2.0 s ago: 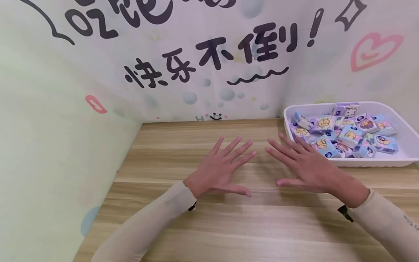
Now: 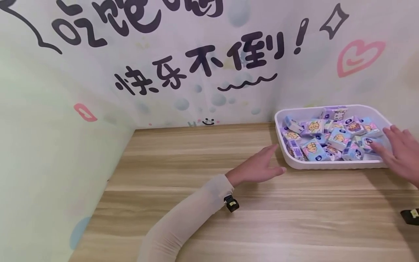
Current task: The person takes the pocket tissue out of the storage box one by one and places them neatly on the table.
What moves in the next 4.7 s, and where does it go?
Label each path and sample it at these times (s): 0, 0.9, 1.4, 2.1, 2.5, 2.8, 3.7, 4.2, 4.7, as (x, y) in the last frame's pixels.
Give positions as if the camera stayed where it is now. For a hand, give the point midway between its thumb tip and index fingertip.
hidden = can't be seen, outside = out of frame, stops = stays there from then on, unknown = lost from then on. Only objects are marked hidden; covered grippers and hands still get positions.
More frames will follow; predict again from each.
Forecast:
white plastic storage box: (338, 137) (336, 138) (322, 141) (301, 146) (285, 150) (275, 152) (248, 164) (240, 168) (239, 168)
left hand: (281, 155) (288, 156) (273, 152) (246, 152) (229, 155) (220, 157) (196, 162) (186, 166) (186, 165)
right hand: (379, 134) (374, 139) (361, 140) (341, 147) (332, 147) (326, 149) (301, 160) (293, 167) (288, 162)

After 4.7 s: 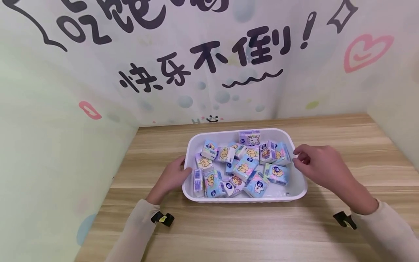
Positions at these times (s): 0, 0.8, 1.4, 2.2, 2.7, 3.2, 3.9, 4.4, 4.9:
blue tissue pack with yellow cartoon: (245, 168) (245, 168) (241, 167) (246, 163) (259, 157) (272, 144) (294, 129) (296, 132) (295, 135)
right hand: (293, 159) (250, 159) (243, 165) (245, 159) (256, 148) (272, 134) (298, 120) (301, 124) (299, 129)

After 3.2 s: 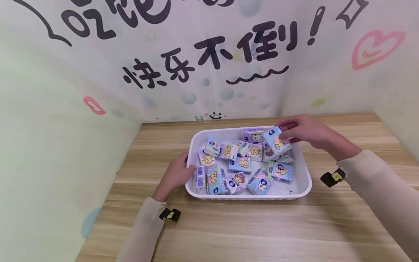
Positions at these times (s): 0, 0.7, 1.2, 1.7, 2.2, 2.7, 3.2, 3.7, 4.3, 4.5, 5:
blue tissue pack with yellow cartoon: (277, 141) (300, 127) (301, 130) (300, 133) stops
right hand: (276, 132) (303, 118) (305, 122) (303, 127) (305, 129) (305, 130) (307, 129) (294, 133) (262, 160) (253, 171) (250, 185)

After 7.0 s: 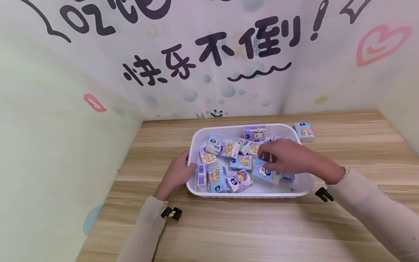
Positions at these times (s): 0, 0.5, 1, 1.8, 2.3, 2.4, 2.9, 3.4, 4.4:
blue tissue pack with white cartoon: (266, 172) (270, 164) (275, 154) (285, 141) (293, 136) (296, 134) (307, 132) (319, 129) (322, 132)
right hand: (261, 164) (266, 156) (273, 147) (285, 133) (295, 128) (297, 127) (308, 125) (321, 124) (328, 126)

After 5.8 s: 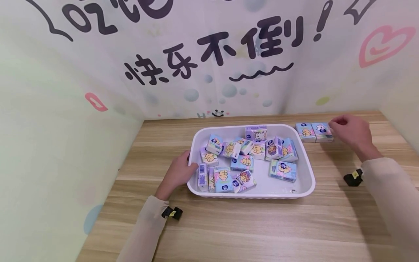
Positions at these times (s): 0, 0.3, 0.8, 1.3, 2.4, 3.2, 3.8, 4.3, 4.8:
blue tissue pack with yellow cartoon: (223, 180) (223, 180) (223, 180) (223, 180) (224, 185) (235, 183) (245, 180) (255, 172) (266, 163)
right hand: (331, 123) (322, 124) (296, 135) (262, 150) (222, 182) (230, 178) (242, 174) (251, 167) (264, 157)

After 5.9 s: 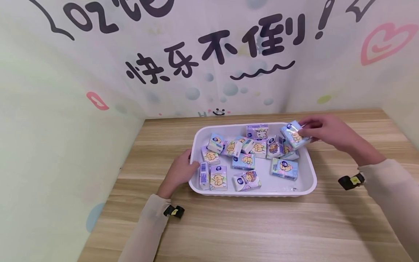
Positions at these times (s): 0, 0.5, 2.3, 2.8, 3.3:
blue tissue pack with yellow cartoon: (295, 135) (316, 122) hidden hidden (341, 130)
right hand: (297, 129) (321, 117) unknown

